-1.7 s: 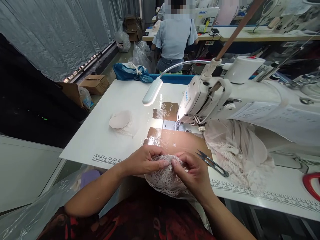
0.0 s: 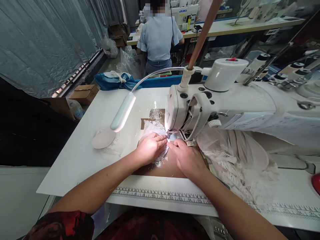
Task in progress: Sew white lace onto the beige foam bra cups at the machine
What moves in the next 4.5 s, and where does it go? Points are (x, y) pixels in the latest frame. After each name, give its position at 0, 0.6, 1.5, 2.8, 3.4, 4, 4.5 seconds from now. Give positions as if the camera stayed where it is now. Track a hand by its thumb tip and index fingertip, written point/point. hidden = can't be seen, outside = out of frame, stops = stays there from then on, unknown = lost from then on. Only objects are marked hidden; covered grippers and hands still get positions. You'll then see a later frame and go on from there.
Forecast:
beige foam bra cup with white lace: (156, 141) (154, 137) (156, 176) (158, 172) (158, 166) (156, 162) (156, 153)
left hand: (167, 146)/(171, 143) (163, 140)/(167, 134) (148, 156)/(155, 149) (162, 161)/(166, 149) (166, 153)/(169, 145) (165, 150)/(169, 139) (163, 155)/(163, 153)
right hand: (178, 150)/(168, 145) (180, 152)/(169, 146) (169, 162)/(163, 160) (171, 155)/(167, 150) (173, 153)/(170, 151) (174, 151)/(170, 146) (178, 152)/(173, 150)

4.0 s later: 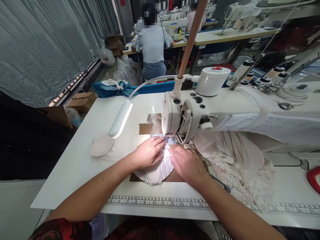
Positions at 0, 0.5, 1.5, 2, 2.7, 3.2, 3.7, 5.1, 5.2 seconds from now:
beige foam bra cup with white lace: (156, 167) (155, 158) (150, 153) (150, 152) (150, 153) (150, 151) (150, 142) (154, 159) (153, 159)
left hand: (164, 154)/(167, 143) (162, 160)/(163, 157) (162, 166)/(168, 163) (160, 166)/(169, 163) (160, 163)/(167, 154) (158, 159)/(167, 151) (159, 151)/(167, 148) (161, 153)/(164, 150) (162, 154)/(166, 150)
right hand: (172, 155)/(169, 150) (177, 156)/(172, 154) (179, 168)/(173, 168) (181, 167)/(173, 167) (179, 165)/(172, 165) (178, 163)/(172, 163) (176, 155)/(168, 151) (177, 153)/(169, 149) (177, 154)/(168, 148)

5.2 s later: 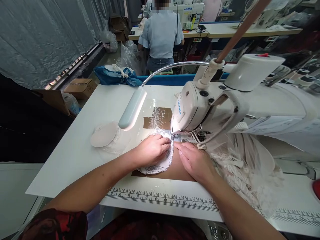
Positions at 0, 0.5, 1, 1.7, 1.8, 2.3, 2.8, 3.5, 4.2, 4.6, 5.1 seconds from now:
beige foam bra cup with white lace: (158, 155) (157, 151) (158, 141) (157, 136) (156, 136) (156, 133) (156, 133) (157, 137) stops
left hand: (168, 151)/(171, 146) (167, 150)/(172, 142) (166, 150)/(173, 143) (166, 146)/(171, 140) (166, 149)/(171, 143) (167, 152)/(173, 147) (168, 150)/(172, 143) (144, 129)/(145, 134) (168, 151)/(165, 157) (144, 149)/(137, 154) (154, 160)/(165, 159)
right hand: (183, 151)/(173, 145) (181, 151)/(173, 143) (181, 152)/(172, 145) (180, 149)/(173, 142) (180, 149)/(173, 143) (181, 151)/(171, 144) (180, 150)/(172, 142) (172, 151)/(170, 153) (174, 152)/(169, 150) (170, 155)/(169, 158) (170, 165)/(165, 164)

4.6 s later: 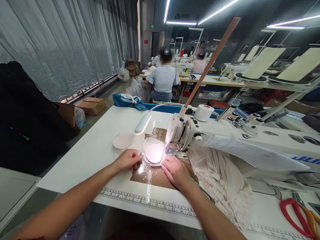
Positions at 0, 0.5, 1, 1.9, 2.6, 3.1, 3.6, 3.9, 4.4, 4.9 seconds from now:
beige foam bra cup with white lace: (154, 151) (154, 151) (156, 149) (155, 148) (156, 149) (155, 148) (154, 147) (154, 146) stops
left hand: (144, 157)/(138, 161) (151, 166)/(159, 167) (156, 167)/(158, 168) (162, 159)/(157, 163) (164, 162)/(161, 165) (163, 163)/(163, 162) unknown
right hand: (164, 165)/(163, 168) (163, 172)/(160, 172) (169, 169)/(164, 168) (171, 166)/(166, 162) (171, 166)/(167, 162) (170, 164)/(165, 161) (172, 163)/(167, 158) stops

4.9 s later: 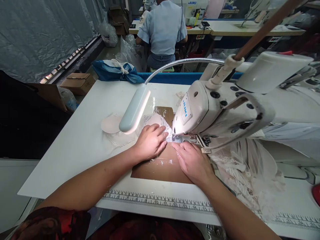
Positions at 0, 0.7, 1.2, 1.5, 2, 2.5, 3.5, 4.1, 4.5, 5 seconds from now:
beige foam bra cup with white lace: (156, 129) (143, 120) stops
beige foam bra cup with white lace: (111, 124) (111, 124) (110, 161) (155, 164) (153, 165) (158, 164) (159, 161) (157, 156) (157, 155) (155, 153)
left hand: (166, 141)/(168, 135) (128, 118)/(122, 107) (96, 167)/(106, 154) (152, 162)/(165, 148) (170, 162)/(167, 157) (167, 149)/(168, 146) (170, 158)/(172, 141) (166, 160)/(173, 147) (170, 163)/(173, 149) (166, 158)/(172, 146)
right hand: (179, 151)/(172, 143) (178, 152)/(172, 145) (179, 153)/(171, 147) (175, 172)/(169, 170) (171, 168)/(170, 170) (174, 160)/(174, 159) (176, 153)/(173, 144) (181, 150)/(175, 143) (183, 151)/(174, 145) (182, 153)/(173, 149)

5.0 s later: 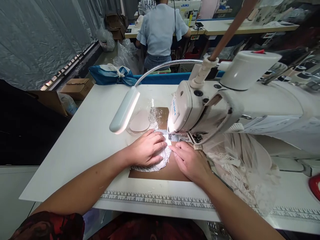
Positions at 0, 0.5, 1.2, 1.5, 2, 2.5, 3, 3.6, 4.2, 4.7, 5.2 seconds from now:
beige foam bra cup with white lace: (154, 153) (153, 148) (154, 148) (156, 146) (155, 140) (154, 136) stops
left hand: (163, 157)/(168, 145) (164, 154)/(171, 146) (165, 154)/(170, 143) (164, 150)/(171, 143) (164, 146)/(169, 139) (163, 148)/(167, 141) (158, 151)/(169, 145) (163, 155)/(167, 145) (161, 155)/(162, 152) (157, 156)/(167, 156) (157, 156)/(167, 157)
right hand: (178, 152)/(169, 148) (179, 149)/(171, 144) (179, 150)/(170, 143) (178, 149)/(170, 144) (177, 149)/(170, 144) (177, 149)/(170, 142) (178, 150)/(169, 144) (180, 151)/(171, 146) (178, 159)/(167, 156) (179, 161)/(169, 160) (178, 160)/(169, 160)

